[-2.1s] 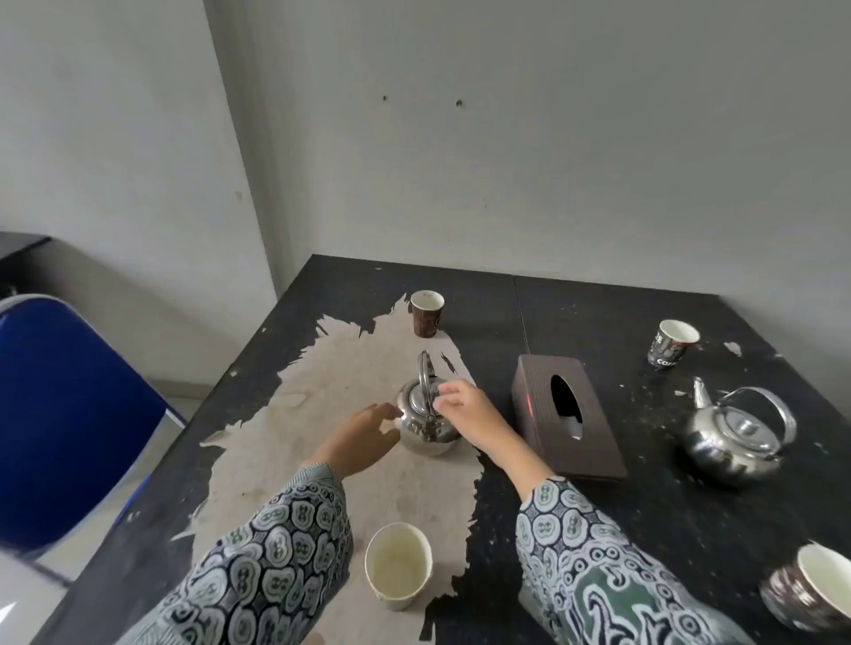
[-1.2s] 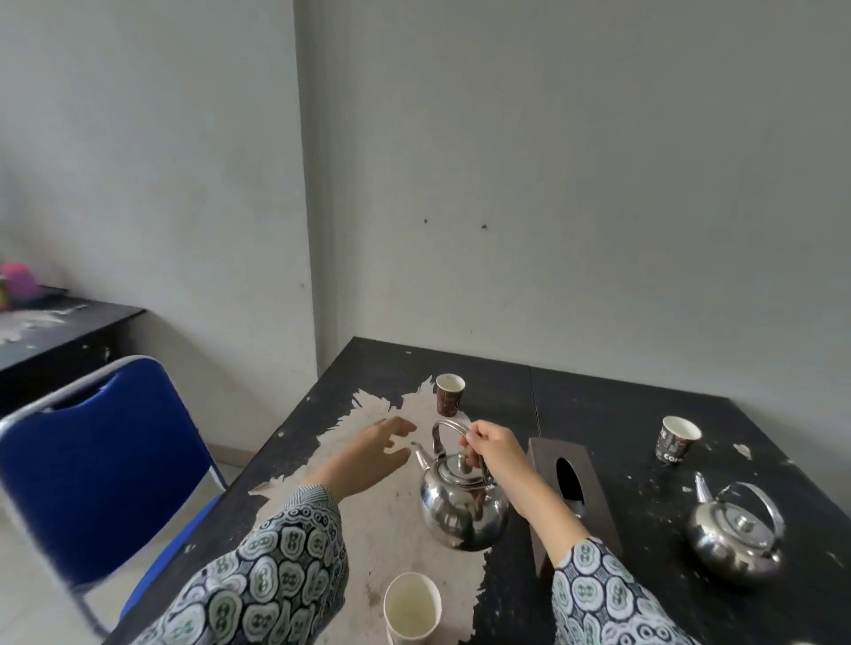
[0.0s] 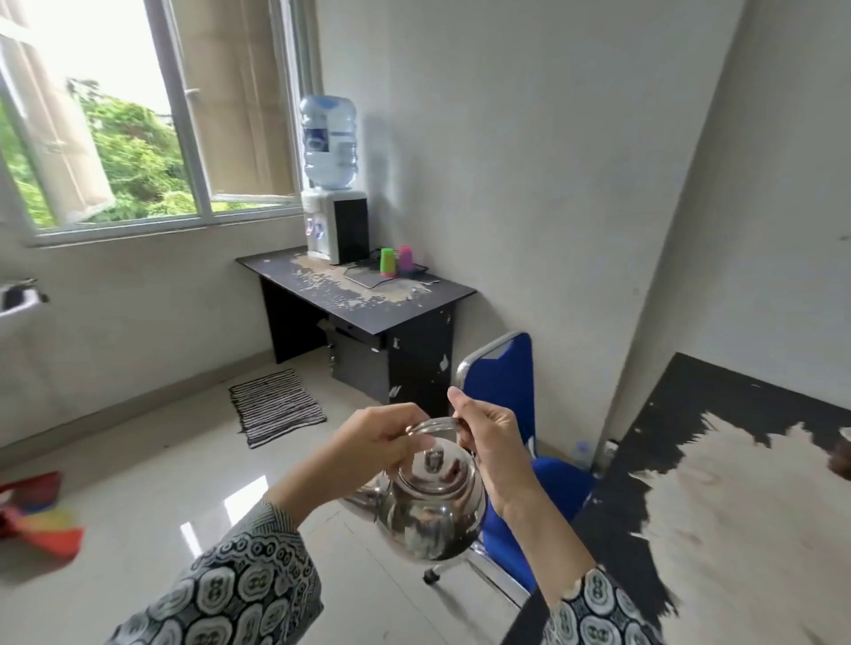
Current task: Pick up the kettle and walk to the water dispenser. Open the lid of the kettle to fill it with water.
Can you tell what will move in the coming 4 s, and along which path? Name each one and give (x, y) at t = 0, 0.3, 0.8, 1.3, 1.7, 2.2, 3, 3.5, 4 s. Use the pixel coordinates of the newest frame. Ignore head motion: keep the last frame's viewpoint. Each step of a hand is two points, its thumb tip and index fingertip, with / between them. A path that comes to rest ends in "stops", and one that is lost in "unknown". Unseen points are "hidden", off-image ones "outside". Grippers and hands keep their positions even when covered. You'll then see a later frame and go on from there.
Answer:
small steel kettle: (431, 505) (372, 449) (316, 363) (245, 297) (239, 257) (259, 236) (297, 246) stops
round steel kettle lid: (435, 468) (374, 422) (319, 347) (248, 288) (241, 250) (260, 231) (299, 243) stops
left hand: (433, 444)/(430, 448) (374, 395)/(371, 414) (313, 314)/(308, 338) (248, 266)/(240, 283) (235, 230)/(237, 246) (253, 211)/(252, 227) (300, 233)/(294, 237) (305, 237)/(295, 237) (295, 249)/(300, 245)
right hand: (446, 393)/(466, 438) (388, 363)/(397, 397) (328, 307)/(334, 332) (263, 264)/(266, 285) (253, 235)/(249, 243) (270, 218)/(266, 223) (309, 240)/(305, 239) (306, 238)/(301, 241) (295, 248)/(303, 247)

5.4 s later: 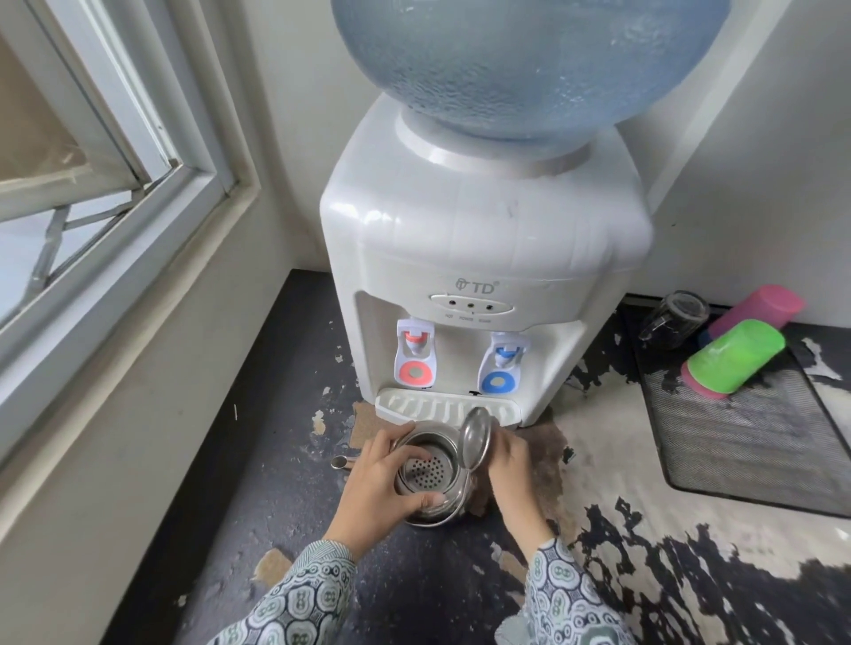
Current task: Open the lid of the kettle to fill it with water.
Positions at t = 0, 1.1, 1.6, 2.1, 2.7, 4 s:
small steel kettle: (427, 477) (427, 476) (422, 454) (410, 412) (403, 421) (409, 414)
round steel kettle lid: (475, 438) (536, 487) stops
left hand: (448, 499)/(434, 455) (414, 511)/(335, 469) (414, 459)/(377, 436) (396, 395)/(367, 404) (387, 393)/(368, 409) (376, 394)/(357, 402)
right hand: (489, 428)/(477, 454) (467, 466)/(472, 443) (451, 438)/(469, 420) (430, 394)/(453, 371) (395, 374)/(388, 371) (434, 422)/(428, 379)

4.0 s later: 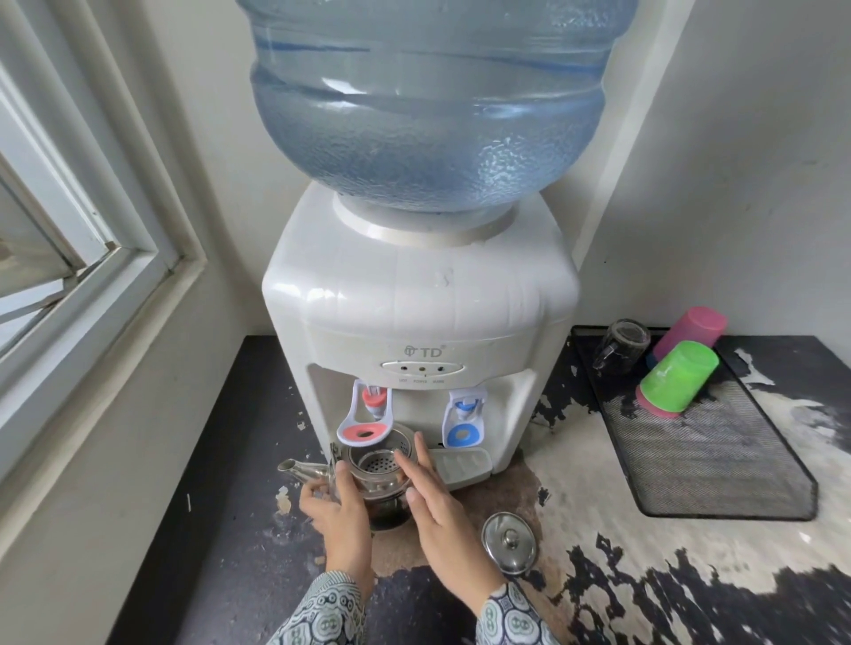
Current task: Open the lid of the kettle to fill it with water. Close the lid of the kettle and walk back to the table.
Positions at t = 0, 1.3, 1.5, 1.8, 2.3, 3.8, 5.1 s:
small steel kettle: (378, 479) (382, 482) (384, 481) (382, 483) (379, 484) (386, 513) (401, 579)
round steel kettle lid: (509, 543) (509, 543) (509, 543) (509, 543) (509, 543) (509, 543) (487, 504)
left hand: (340, 464)/(322, 473) (358, 465)/(308, 472) (358, 466)/(311, 475) (356, 466)/(312, 473) (355, 466)/(313, 470) (366, 516)/(334, 521) (380, 587)/(348, 599)
right hand: (403, 487)/(392, 442) (413, 467)/(399, 444) (420, 454)/(411, 428) (403, 447)/(389, 415) (384, 439)/(375, 420) (410, 523)/(422, 494) (495, 512)/(499, 500)

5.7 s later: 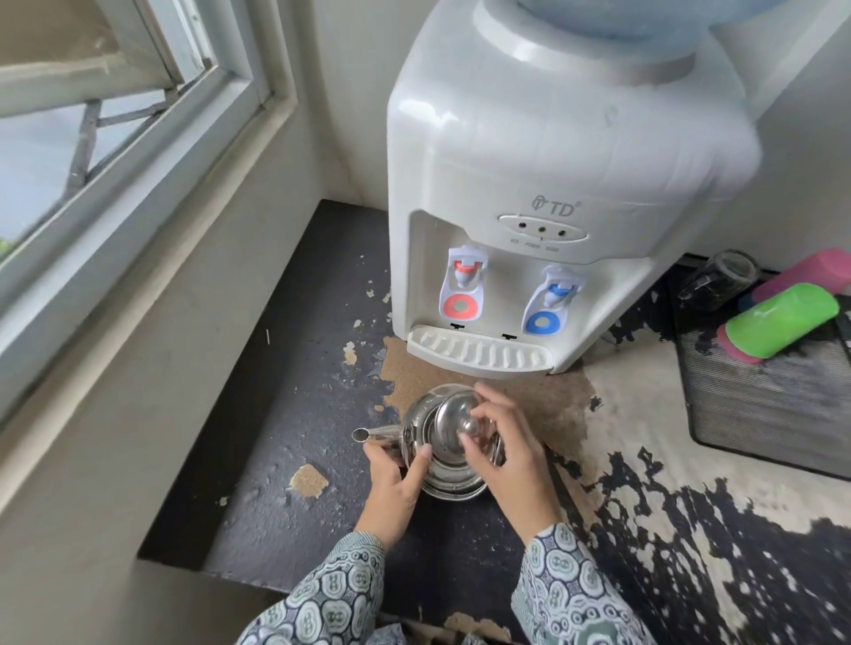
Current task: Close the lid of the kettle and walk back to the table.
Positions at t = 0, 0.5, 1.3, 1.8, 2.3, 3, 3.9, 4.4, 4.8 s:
small steel kettle: (445, 447) (448, 439) (449, 438) (454, 438) (456, 438) (461, 444) outside hidden hidden
round steel kettle lid: (460, 424) (455, 422) (454, 425) (458, 426) (455, 421) (461, 428) outside hidden hidden
left hand: (428, 449)/(404, 438) (432, 444)/(404, 445) (424, 451)/(412, 461) (433, 447)/(440, 483) (431, 380)/(440, 402) (427, 414)/(448, 412) outside unknown
right hand: (463, 439)/(470, 416) (453, 436)/(455, 405) (452, 437)/(454, 411) (487, 408)/(458, 414) (466, 425)/(469, 393) (485, 433)/(483, 394) outside unknown

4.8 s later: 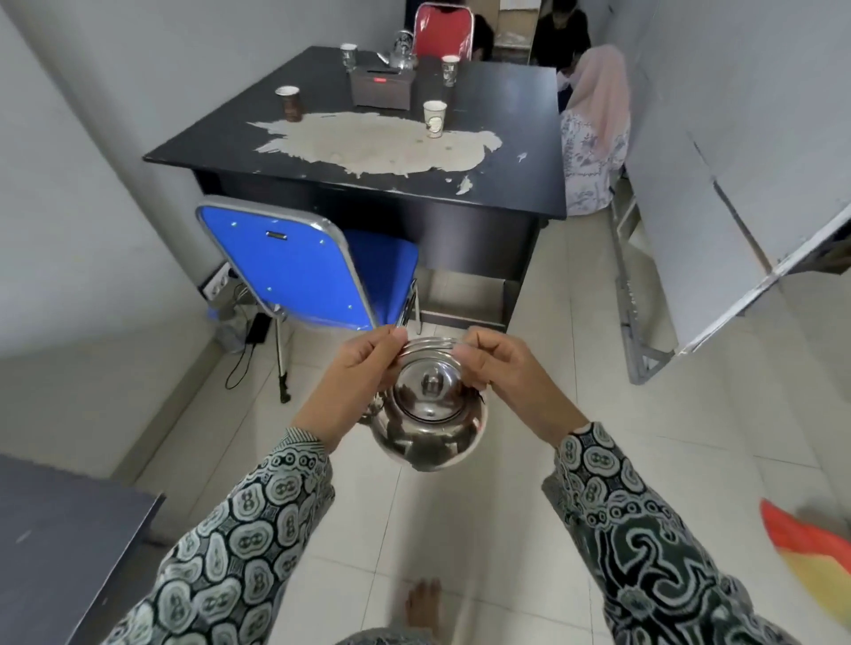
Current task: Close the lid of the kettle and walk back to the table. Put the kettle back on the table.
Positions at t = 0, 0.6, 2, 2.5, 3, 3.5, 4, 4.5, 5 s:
small steel kettle: (429, 414) (506, 211) (491, 62) (446, 17) (399, 90) (392, 106) (377, 100) stops
round steel kettle lid: (432, 386) (507, 194) (488, 55) (441, 8) (395, 85) (389, 99) (374, 93) stops
left hand: (406, 330)/(403, 375) (497, 160)/(488, 177) (506, 61)/(478, 56) (451, 34)/(426, 6) (404, 104)/(381, 84) (395, 120)/(375, 95) (383, 115)/(361, 94) (399, 54)/(385, 43) (422, 27)/(414, 27)
right hand: (450, 352)/(469, 376) (510, 166)/(529, 183) (484, 37)/(475, 43) outside (394, 73)/(389, 73) (397, 94)/(389, 100) (396, 96)/(384, 101) (433, 66)/(434, 72) (438, 30)/(436, 32)

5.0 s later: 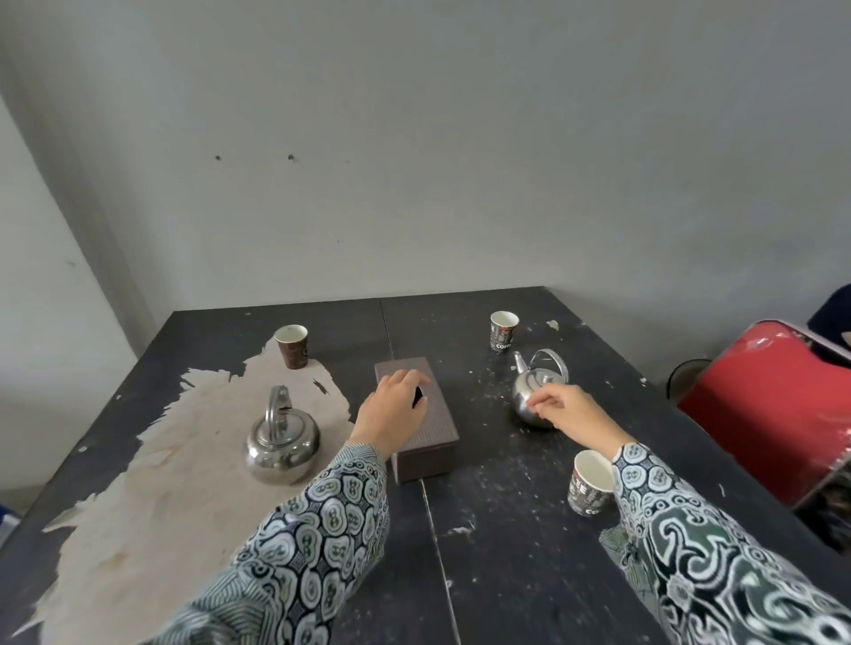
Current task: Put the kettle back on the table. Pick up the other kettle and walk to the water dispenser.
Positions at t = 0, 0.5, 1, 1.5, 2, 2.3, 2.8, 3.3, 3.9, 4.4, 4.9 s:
small steel kettle: (537, 395) (537, 395) (537, 397) (489, 370) (105, 557) outside hidden hidden hidden hidden outside
left hand: (422, 394)/(426, 380) (459, 428)/(456, 409) (456, 429)/(451, 408) (425, 377)/(414, 344) outside/(9, 462) unknown
right hand: (537, 410)/(526, 411) (568, 374)/(569, 369) (545, 368)/(544, 378) (505, 325)/(503, 334) (103, 450)/(46, 478) unknown

